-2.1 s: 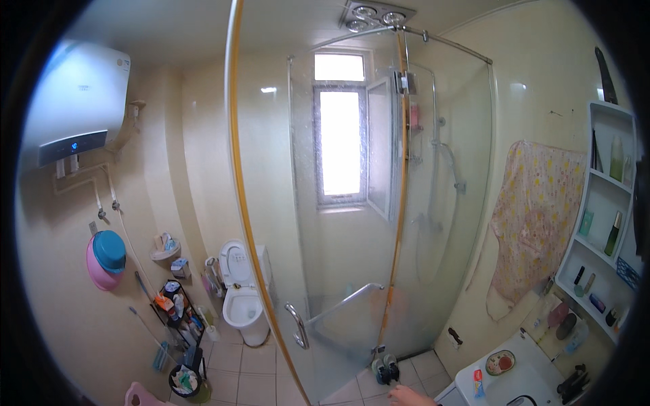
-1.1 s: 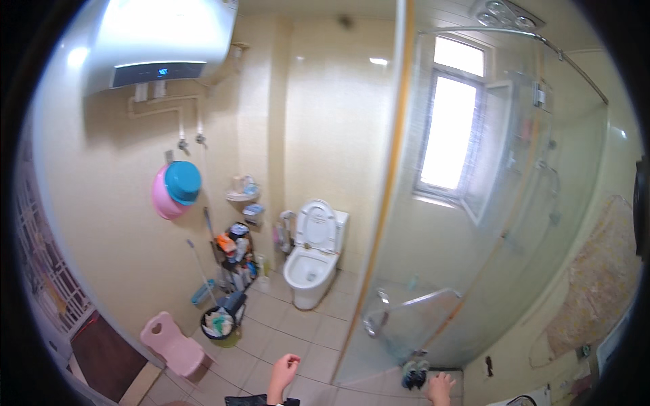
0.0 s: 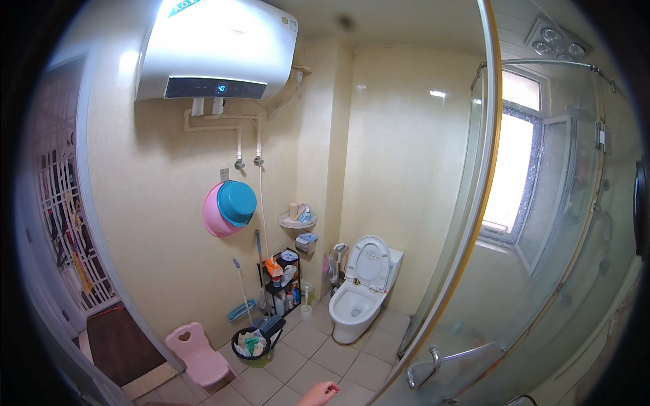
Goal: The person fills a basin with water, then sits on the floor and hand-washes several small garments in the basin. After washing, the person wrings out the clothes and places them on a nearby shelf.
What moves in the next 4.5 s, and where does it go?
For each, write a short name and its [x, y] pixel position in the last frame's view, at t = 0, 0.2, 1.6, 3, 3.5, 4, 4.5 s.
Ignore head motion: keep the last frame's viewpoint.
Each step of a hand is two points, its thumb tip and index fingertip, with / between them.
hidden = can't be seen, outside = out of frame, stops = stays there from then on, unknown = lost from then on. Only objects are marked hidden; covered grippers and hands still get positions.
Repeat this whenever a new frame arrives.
left hand: [335, 391]/[337, 388] [339, 393]/[341, 391] [281, 350]/[284, 349] [301, 310]/[303, 310] [342, 300]/[345, 300] [393, 297]/[396, 297] [423, 298]/[426, 298]
right hand: outside outside outside [353, 371]/[358, 374] [382, 322]/[388, 324] [419, 329]/[422, 334] [453, 337]/[458, 342]

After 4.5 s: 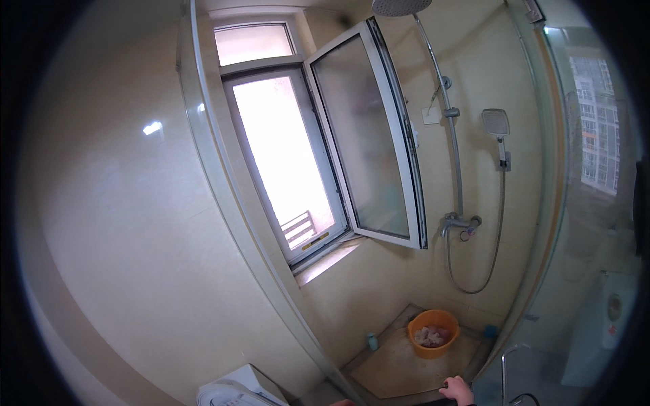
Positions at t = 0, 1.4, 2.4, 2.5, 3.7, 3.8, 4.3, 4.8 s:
white-framed frosted window sash: [366, 140] [366, 140] [328, 168] [316, 172] [295, 197] stops
left hand: outside/[353, 403] outside outside outside outside outside outside outside
right hand: [437, 392]/[443, 384] [429, 214]/[439, 192] [349, 229]/[357, 226] [339, 232]/[347, 229] [453, 270]/[455, 271] [458, 253]/[461, 255] [452, 234]/[453, 238] [454, 246]/[458, 250]

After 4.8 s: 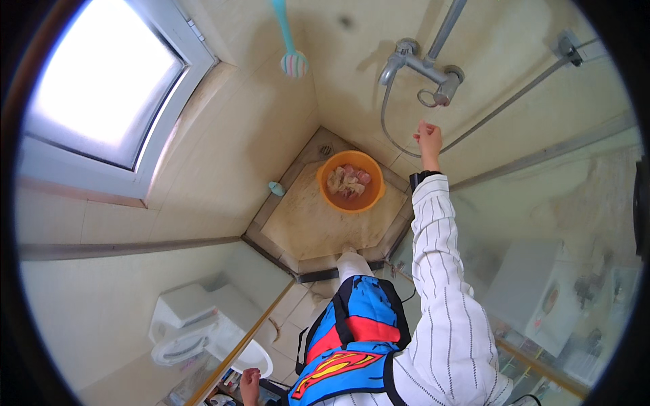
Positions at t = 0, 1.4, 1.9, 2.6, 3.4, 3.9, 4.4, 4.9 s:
orange plastic basin with handles: [351, 182] [351, 182] [350, 187] [348, 190] [348, 197] [347, 201] stops
bunch of small pink and cream garments: [348, 182] [348, 182] [348, 181] [345, 189] [344, 198] stops
left hand: [255, 373]/[255, 370] [316, 188]/[313, 186] [316, 173]/[322, 173] [307, 179]/[316, 182] [315, 190]/[314, 187] [312, 194]/[311, 192] [308, 199]/[309, 197] [306, 207]/[305, 205]
right hand: [421, 121]/[424, 127] [384, 207]/[389, 208] [382, 199]/[386, 197] [383, 203]/[386, 201] [383, 206]/[386, 205] [380, 205]/[385, 206] [380, 192]/[386, 195] [374, 190]/[383, 191]

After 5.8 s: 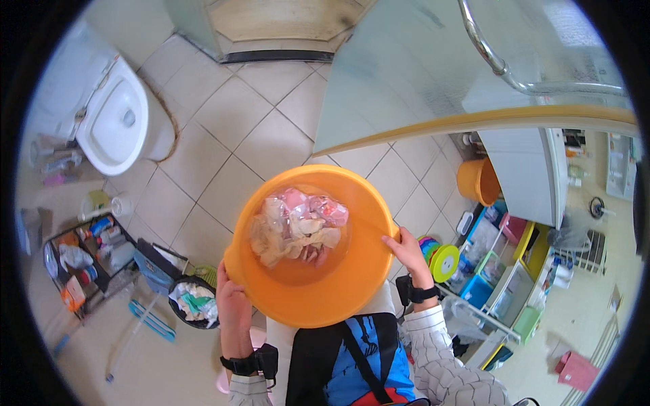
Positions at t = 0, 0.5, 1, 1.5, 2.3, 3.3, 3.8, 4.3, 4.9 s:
orange plastic basin with handles: [312, 246] [310, 231] [339, 201] [340, 199] [327, 168] stops
bunch of small pink and cream garments: [297, 227] [300, 220] [339, 190] [342, 191] [321, 159] stops
left hand: [240, 286]/[231, 253] [259, 259]/[256, 241] [285, 200]/[289, 199] [288, 194]/[284, 192] [218, 238]/[220, 233] [160, 200]/[160, 189] [200, 251]/[196, 233] [378, 335]/[393, 317] [323, 168]/[331, 165]
right hand: [384, 237]/[391, 235] [372, 215]/[376, 215] [380, 201]/[379, 202] [384, 202]/[386, 202] [444, 252]/[443, 250] [438, 271]/[439, 270] [455, 326]/[459, 324] [452, 310]/[456, 303] unknown

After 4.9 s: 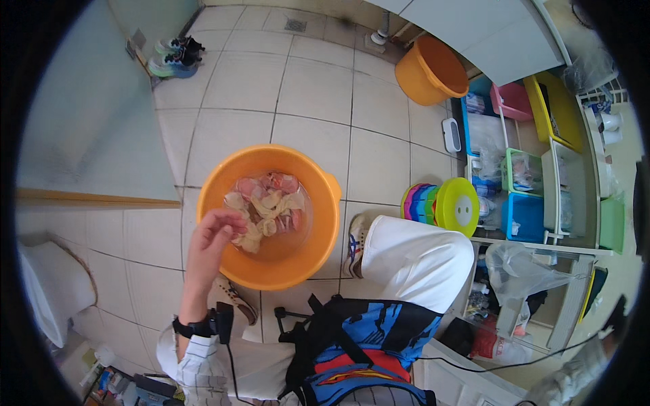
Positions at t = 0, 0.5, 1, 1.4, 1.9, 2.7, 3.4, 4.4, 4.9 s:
bunch of small pink and cream garments: [265, 210] [265, 210] [265, 210] [265, 210] [271, 213] [278, 220] [286, 216] [290, 218] [296, 220]
left hand: [230, 228]/[238, 217] [227, 242]/[230, 222] [224, 175]/[242, 135] [250, 179]/[246, 176] [273, 208]/[262, 200] [272, 212]/[265, 209] [267, 210]/[259, 205] [286, 221]/[271, 213] [298, 222]/[289, 213]

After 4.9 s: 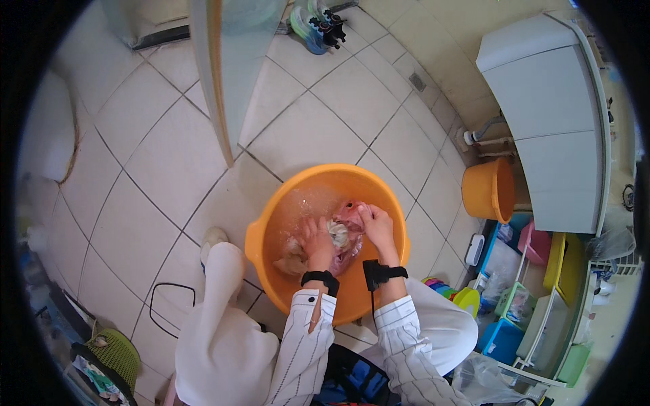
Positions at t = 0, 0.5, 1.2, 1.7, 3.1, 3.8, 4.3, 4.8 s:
bunch of small pink and cream garments: [333, 238] [327, 236] [324, 238] [323, 244] [320, 232] [330, 228] [319, 240] [314, 234]
left hand: [330, 240]/[324, 227] [311, 215]/[302, 204] [306, 224]/[300, 220] [312, 228]/[303, 222] [301, 209]/[294, 205] [322, 214]/[320, 213] [304, 221]/[298, 221] [296, 217]/[285, 215]
right hand: [359, 206]/[362, 210] [336, 230]/[326, 214] [326, 214]/[329, 203] [336, 220]/[341, 212] [323, 220]/[323, 217] [339, 199]/[340, 198] [313, 214]/[316, 202] [323, 209]/[333, 202]

